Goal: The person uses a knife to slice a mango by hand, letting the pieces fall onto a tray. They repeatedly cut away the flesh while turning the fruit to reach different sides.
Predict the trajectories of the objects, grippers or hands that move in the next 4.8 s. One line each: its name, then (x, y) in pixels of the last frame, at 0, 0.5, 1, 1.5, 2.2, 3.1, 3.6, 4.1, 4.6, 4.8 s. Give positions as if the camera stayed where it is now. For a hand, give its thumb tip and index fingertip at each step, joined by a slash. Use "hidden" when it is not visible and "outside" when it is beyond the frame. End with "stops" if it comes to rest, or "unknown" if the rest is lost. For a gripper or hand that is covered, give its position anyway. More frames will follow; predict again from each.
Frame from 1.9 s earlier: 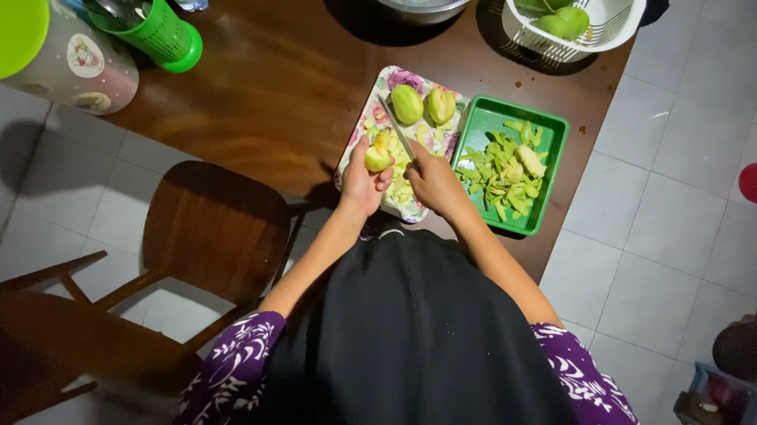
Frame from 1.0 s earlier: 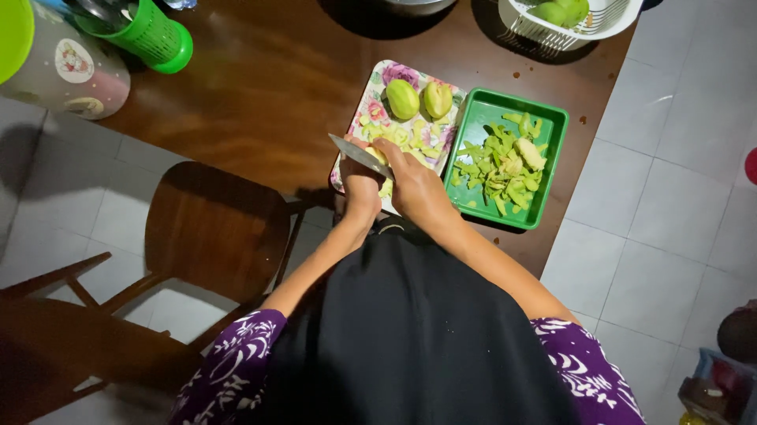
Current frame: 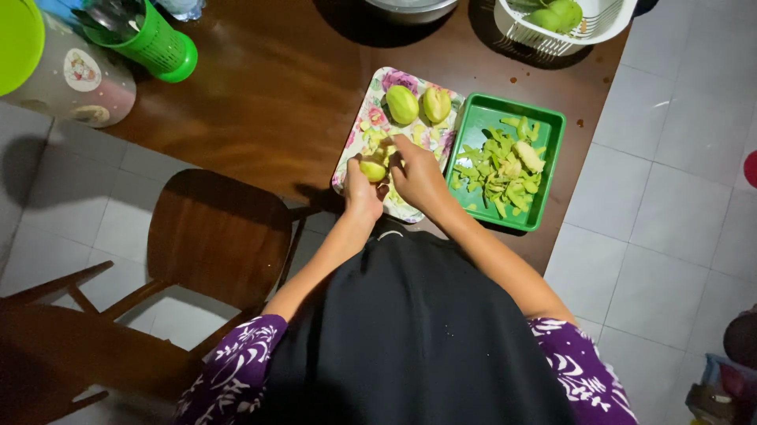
kitchen knife with black handle: (392, 155) (387, 149) (375, 169) (377, 158) (385, 148) (374, 167) (389, 168) (393, 175) (390, 158) (407, 141)
peeled, partly cut mango: (375, 168) (369, 160) (371, 163) (371, 158) (371, 152) (372, 158) (378, 146) (379, 164) (381, 170) (373, 156)
left hand: (359, 155)/(375, 158) (349, 147)/(367, 155) (351, 156)/(365, 156) (368, 157)/(365, 149) (345, 141)/(355, 137) (349, 151)/(355, 151) (377, 175)/(364, 133) (399, 194)/(389, 132) (408, 180)/(382, 135) (394, 170)/(371, 125)
right hand: (394, 162)/(386, 142) (396, 171)/(389, 133) (393, 186)/(376, 152) (387, 166)/(386, 152) (394, 173)/(386, 134) (373, 189)/(377, 148) (399, 175)/(402, 124) (395, 189)/(386, 130) (393, 173)/(382, 124) (405, 166)/(403, 120)

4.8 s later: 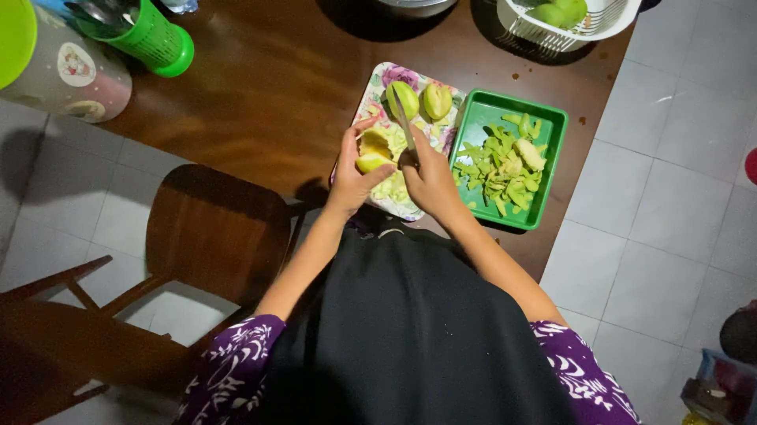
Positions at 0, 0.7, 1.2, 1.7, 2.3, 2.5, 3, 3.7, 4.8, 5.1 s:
kitchen knife with black handle: (409, 138) (428, 137) (360, 147) (350, 134) (372, 128) (397, 139) (393, 143) (361, 141) (399, 143) (389, 145)
peeled, partly cut mango: (374, 153) (378, 147) (365, 124) (357, 129) (354, 141) (352, 130) (357, 128) (364, 130) (367, 132) (356, 129)
left hand: (395, 167)/(373, 121) (368, 131)/(387, 136) (349, 107)/(358, 113) (346, 113)/(356, 121) (352, 121)/(358, 131) (348, 104)/(359, 128) (339, 96)/(364, 122) (362, 149)/(371, 124) (359, 144)/(370, 127) (340, 118)/(360, 123)
right hand: (406, 164)/(406, 117) (424, 158)/(432, 138) (377, 168)/(376, 118) (365, 154)/(369, 113) (365, 151)/(362, 125) (376, 148)/(377, 124) (382, 157)/(403, 115) (370, 157)/(370, 107) (375, 151)/(392, 122) (384, 157)/(394, 141)

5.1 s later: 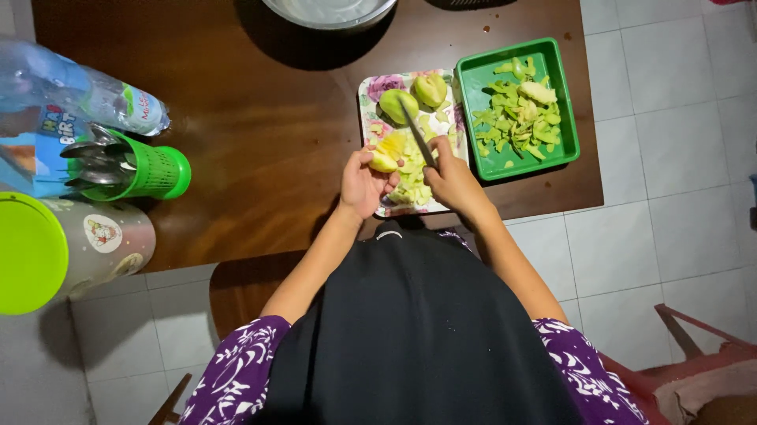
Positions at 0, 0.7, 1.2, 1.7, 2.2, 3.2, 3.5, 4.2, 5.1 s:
kitchen knife with black handle: (426, 153) (401, 160) (418, 158) (442, 151) (448, 152) (456, 135) (446, 155) (449, 168) (461, 149)
peeled, partly cut mango: (387, 153) (391, 130) (407, 120) (433, 128) (437, 138) (419, 151) (421, 157) (435, 157) (415, 161)
left hand: (369, 151)/(387, 146) (367, 139)/(377, 133) (395, 137)/(390, 127) (418, 142)/(416, 132) (427, 151)/(427, 147) (403, 144)/(419, 144) (395, 150)/(414, 151) (417, 151)/(426, 153) (394, 153)/(416, 155)
right hand: (426, 167)/(429, 147) (416, 177)/(411, 131) (433, 173)/(423, 133) (465, 160)/(464, 104) (465, 158)/(449, 119) (466, 152)/(454, 106) (464, 164)/(448, 114) (458, 162)/(442, 135) (458, 159)/(451, 105)

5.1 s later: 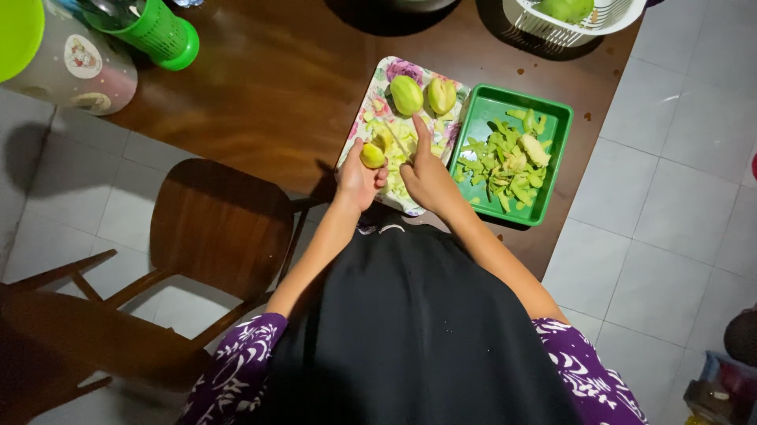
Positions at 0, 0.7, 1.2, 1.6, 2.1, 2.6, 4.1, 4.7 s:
kitchen knife with black handle: (414, 159) (383, 164) (391, 162) (396, 138) (409, 153) (382, 160) (410, 151) (388, 153)
peeled, partly cut mango: (374, 155) (377, 156) (391, 156) (386, 157) (373, 144) (378, 142) (379, 151) (376, 133)
left hand: (358, 137)/(378, 150) (365, 144)/(371, 148) (386, 148)/(393, 145) (373, 149)/(386, 154) (363, 138)/(378, 145) (363, 147)/(376, 147) (359, 146)/(381, 152) (354, 135)/(374, 144)
right hand: (407, 167)/(421, 116) (401, 182)/(391, 126) (405, 170)/(396, 141) (404, 159)/(394, 126) (407, 162)/(410, 143) (398, 180)/(388, 135) (410, 161)/(412, 143) (400, 174)/(395, 131)

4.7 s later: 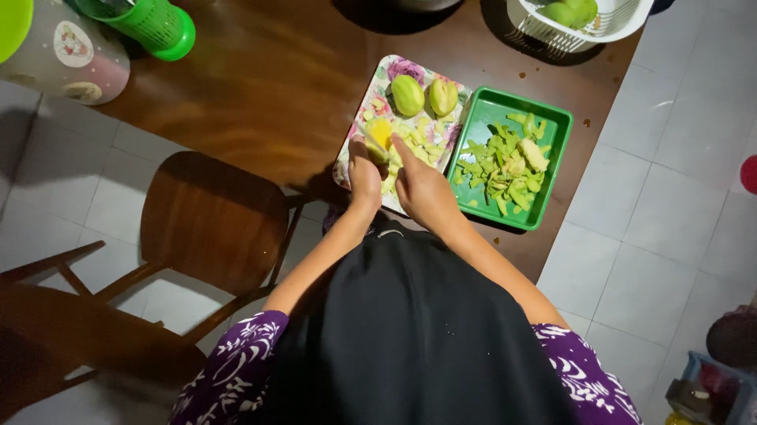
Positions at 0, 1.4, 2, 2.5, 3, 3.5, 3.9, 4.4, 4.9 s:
kitchen knife with black handle: (389, 158) (392, 149) (403, 144) (403, 147) (381, 167) (380, 164) (407, 147) (377, 170) (379, 166)
peeled, partly cut mango: (377, 137) (387, 142) (380, 153) (379, 154) (379, 152) (384, 162) (379, 159) (374, 155) (375, 146)
left hand: (355, 138)/(374, 147) (384, 154)/(385, 152) (363, 141)/(379, 145) (359, 141)/(377, 152) (369, 145)/(363, 130) (368, 162)/(376, 152) (366, 149)/(384, 159) (359, 145)/(368, 147) (363, 150)/(361, 138)
right hand: (400, 179)/(397, 137) (396, 166)/(404, 150) (407, 162)/(414, 140) (409, 164)/(404, 142) (399, 182)/(387, 137) (396, 177)/(387, 152) (406, 168)/(399, 134) (395, 185)/(381, 138) (388, 184)/(386, 146)

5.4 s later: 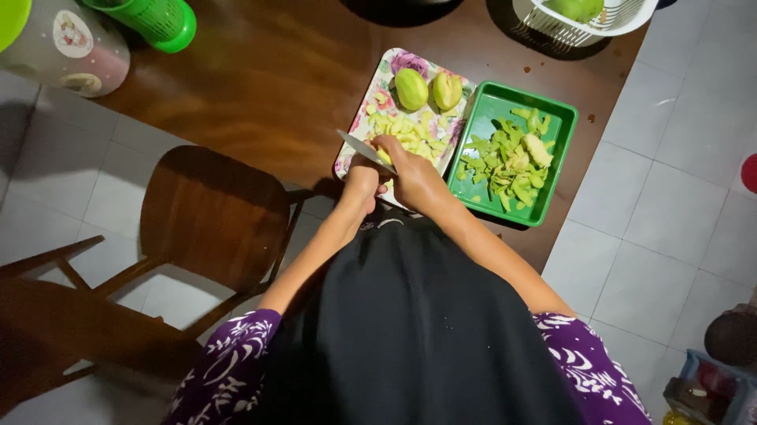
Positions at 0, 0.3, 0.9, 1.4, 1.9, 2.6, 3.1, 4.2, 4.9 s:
kitchen knife with black handle: (382, 163) (383, 163) (391, 156) (420, 146) (416, 133) (379, 149) (380, 147) (420, 144) (437, 130)
peeled, partly cut mango: (383, 157) (385, 160) (390, 167) (380, 149) (375, 136) (373, 125) (377, 128) (390, 151) (405, 157)
left hand: (368, 148)/(383, 153) (369, 155)/(382, 153) (375, 152)/(388, 160) (366, 130)/(388, 149) (357, 131)/(377, 139) (356, 129)/(362, 127) (364, 138)/(372, 136) (375, 124)/(388, 133) (389, 139)/(403, 149)
right hand: (390, 176)/(378, 140) (389, 177)/(383, 147) (396, 176)/(388, 150) (415, 160)/(416, 134) (419, 151)/(417, 117) (397, 172)/(394, 124) (393, 167)/(390, 120) (400, 156)/(403, 138) (423, 135)/(413, 126)

